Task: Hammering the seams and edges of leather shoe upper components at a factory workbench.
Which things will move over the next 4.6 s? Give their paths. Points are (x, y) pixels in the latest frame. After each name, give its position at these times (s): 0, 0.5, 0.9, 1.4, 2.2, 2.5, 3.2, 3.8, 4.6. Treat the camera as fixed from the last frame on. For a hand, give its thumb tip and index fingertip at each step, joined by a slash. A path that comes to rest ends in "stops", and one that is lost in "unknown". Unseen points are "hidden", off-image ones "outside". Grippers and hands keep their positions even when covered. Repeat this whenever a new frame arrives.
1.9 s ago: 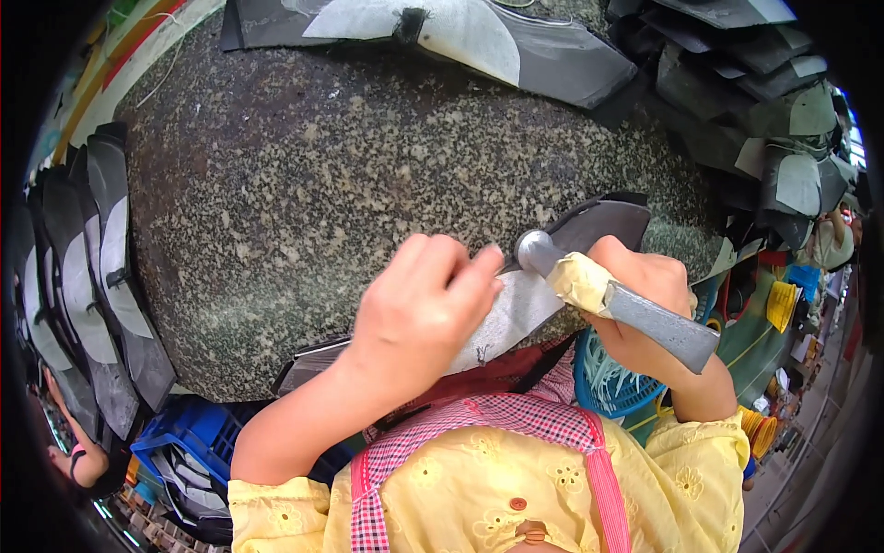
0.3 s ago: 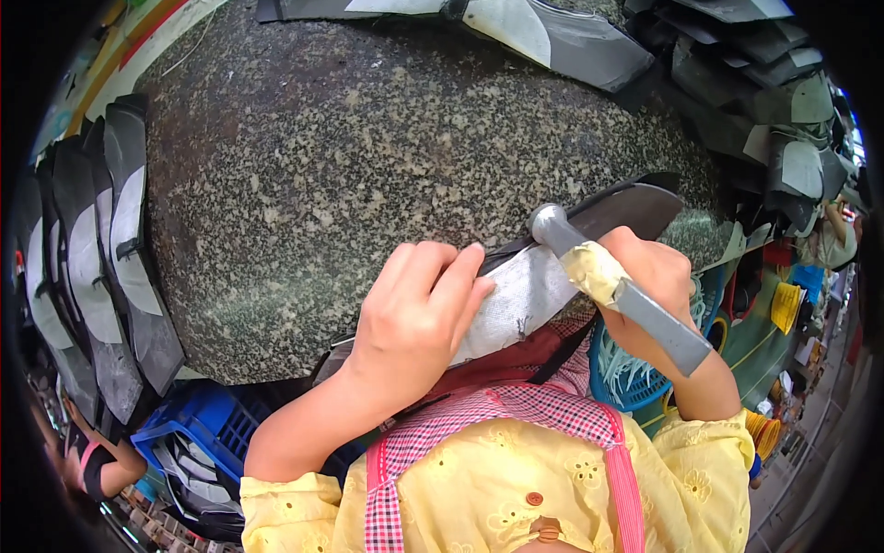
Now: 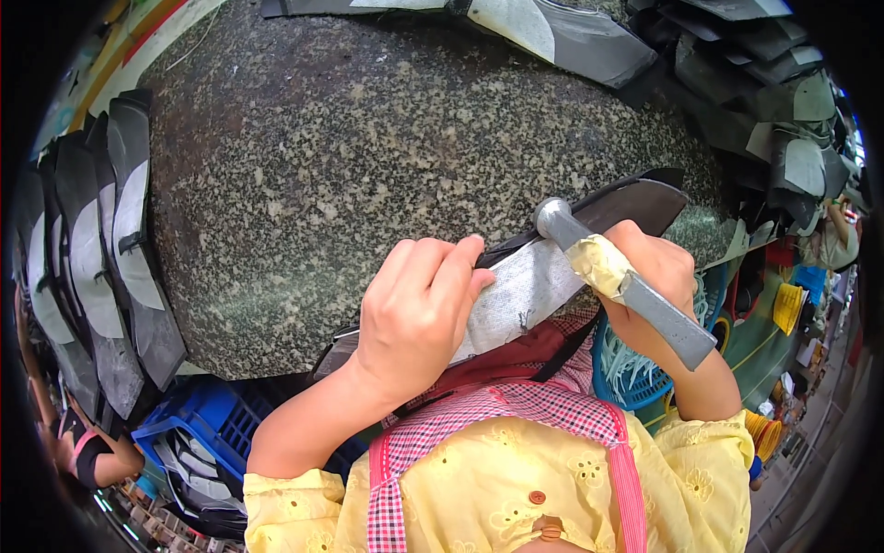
metal hammer with tape-wrapped head: (604, 268) (605, 275) (635, 249) (604, 235) (586, 267) (638, 223) (570, 219) (786, 194) (695, 290)
black and gray leather shoe upper: (507, 297) (508, 293) (532, 289) (509, 287) (505, 290) (477, 282) (476, 326) (545, 286) (541, 282)
left hand: (483, 278)/(482, 256) (474, 284)/(481, 275) (502, 263)/(497, 256) (489, 258)/(482, 256) (472, 276)/(483, 268) (439, 281)/(450, 261) (491, 390)/(510, 404) (514, 256)/(514, 257) (506, 283)/(531, 253)
right hand: (594, 267)/(611, 260) (589, 273)/(608, 264) (616, 256)/(628, 250) (589, 242)/(609, 240) (584, 269)/(599, 261) (616, 241)/(636, 221) (541, 345)/(505, 253) (758, 194)/(745, 173) (630, 294)/(647, 266)

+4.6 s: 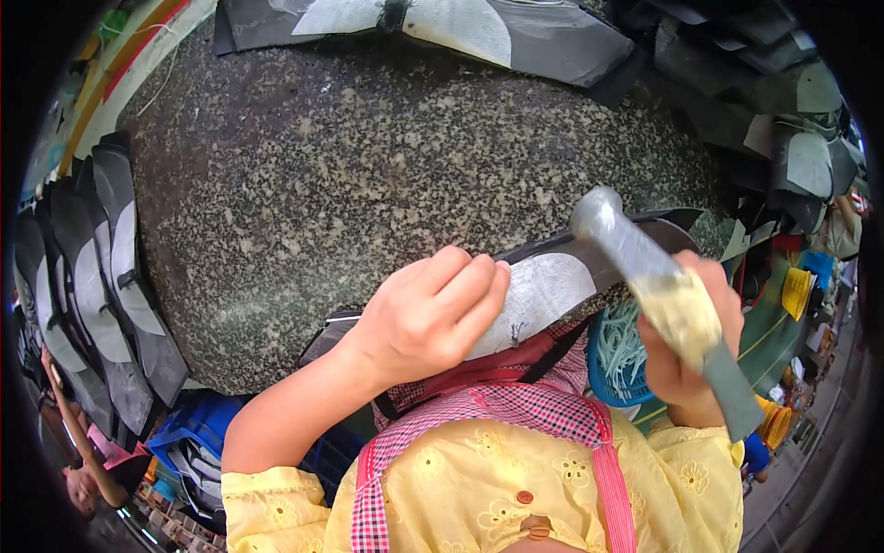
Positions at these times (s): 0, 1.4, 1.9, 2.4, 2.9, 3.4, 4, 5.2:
metal hammer with tape-wrapped head: (673, 311) (594, 321) (501, 342) (557, 291) (554, 297) (511, 329) (482, 323) (480, 292)
black and gray leather shoe upper: (508, 301) (472, 321) (503, 307) (548, 277) (530, 288) (522, 286) (513, 289) (525, 297)
left hand: (474, 302)/(496, 273) (428, 323)/(447, 298) (412, 332)/(421, 309) (445, 304)/(466, 283) (405, 315)/(424, 296) (390, 317)/(402, 302) (390, 326)/(381, 301) (391, 333)/(372, 322)
right hand: (601, 314)/(618, 285) (544, 329)/(553, 309) (506, 347)/(516, 323) (555, 301)/(560, 285) (528, 316)/(539, 291) (511, 326)/(515, 314) (490, 343)/(492, 312) (438, 317)/(443, 288)

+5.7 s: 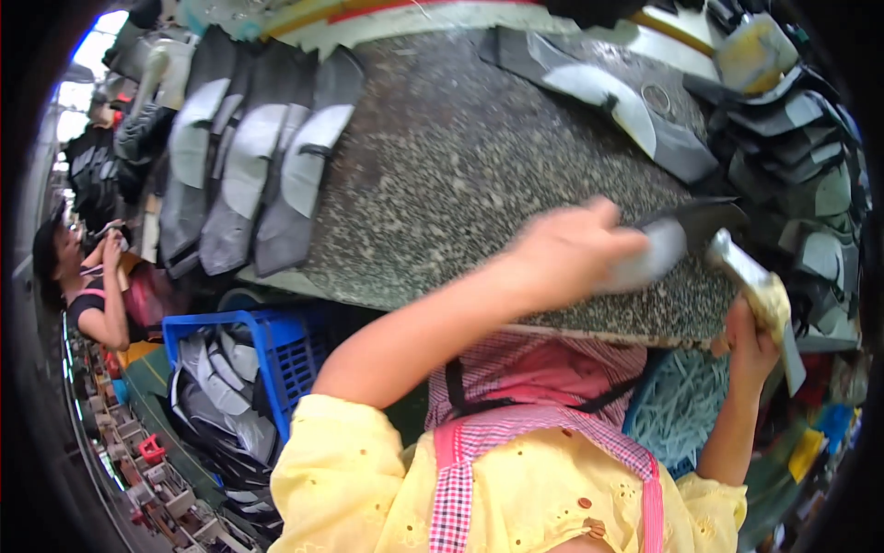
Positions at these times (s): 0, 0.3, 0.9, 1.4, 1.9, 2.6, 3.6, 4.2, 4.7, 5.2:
metal hammer with tape-wrapped head: (764, 301) (723, 273) (758, 279) (661, 309) (690, 283) (674, 284) (673, 284) (685, 284) (659, 284) (692, 248)
black and gray leather shoe upper: (628, 256) (338, 145) (327, 151) stops
black and gray leather shoe upper: (610, 101) (610, 101) (613, 312) (558, 295) (556, 293) (566, 289) (565, 294) (563, 297) (567, 302) (610, 281)
left hand: (586, 263)/(618, 228) (303, 174)/(315, 137) (591, 355)/(624, 240) (617, 248)/(629, 222) (618, 252)/(632, 238) (607, 260)/(627, 245) (594, 272)/(617, 249) (586, 291)/(611, 267) (586, 284)/(607, 267) (603, 271)/(622, 252)
right hand: (733, 294)/(733, 286) (695, 277)/(691, 267) (738, 282)/(736, 271) (644, 323)/(662, 306) (668, 298)/(687, 283) (661, 296)/(683, 277) (658, 299)/(673, 278) (657, 287)/(674, 272) (658, 286)/(669, 274) (676, 261)/(694, 251)

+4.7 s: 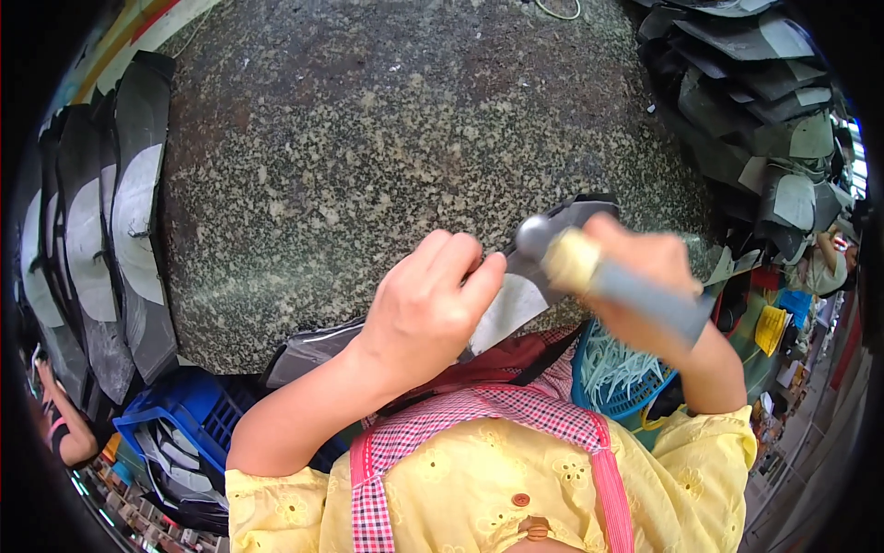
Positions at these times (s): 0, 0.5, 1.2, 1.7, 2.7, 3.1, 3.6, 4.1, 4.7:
metal hammer with tape-wrapped head: (580, 265) (622, 209) (623, 269) (566, 275) (504, 313) (698, 326) (570, 313) (564, 299) (617, 282)
black and gray leather shoe upper: (456, 318) (506, 278) (505, 284) (507, 292) (489, 310) (566, 280) (575, 278) (570, 276) (564, 287)
left hand: (477, 281)/(501, 256) (497, 261)/(519, 233) (489, 274)/(503, 255) (462, 290)/(482, 263) (415, 324)/(421, 305) (483, 302)/(501, 280) (463, 300)/(486, 275) (440, 303)/(464, 282) (423, 303)/(445, 289)
right hand: (578, 267)/(593, 252) (601, 230)/(627, 214) (576, 265)/(600, 248) (558, 284)/(577, 265) (506, 323)/(505, 297) (591, 314)/(639, 286) (554, 324)/(570, 296) (553, 318)/(566, 295) (559, 302)/(587, 279)

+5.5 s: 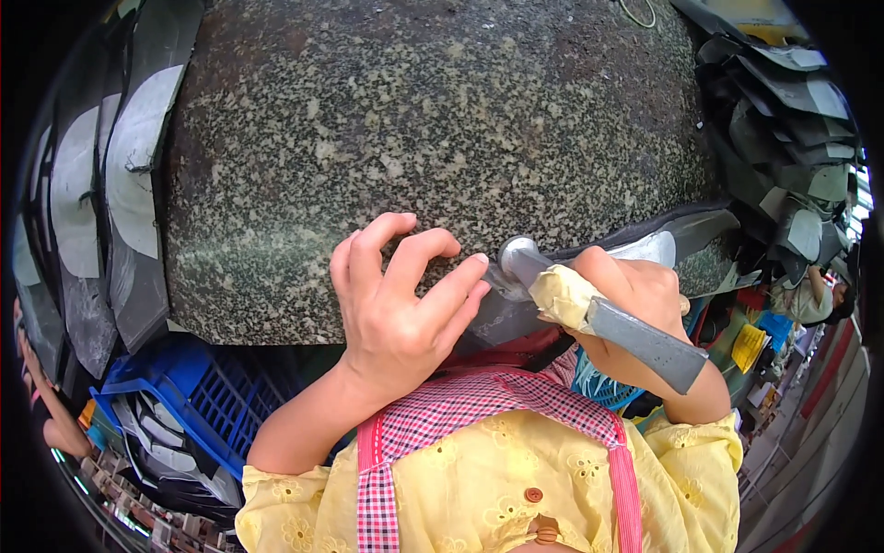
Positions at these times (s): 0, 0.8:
metal hammer with tape-wrapped head: (570, 300) (616, 299)
right hand: (557, 313)/(573, 287) (557, 298)/(588, 267)

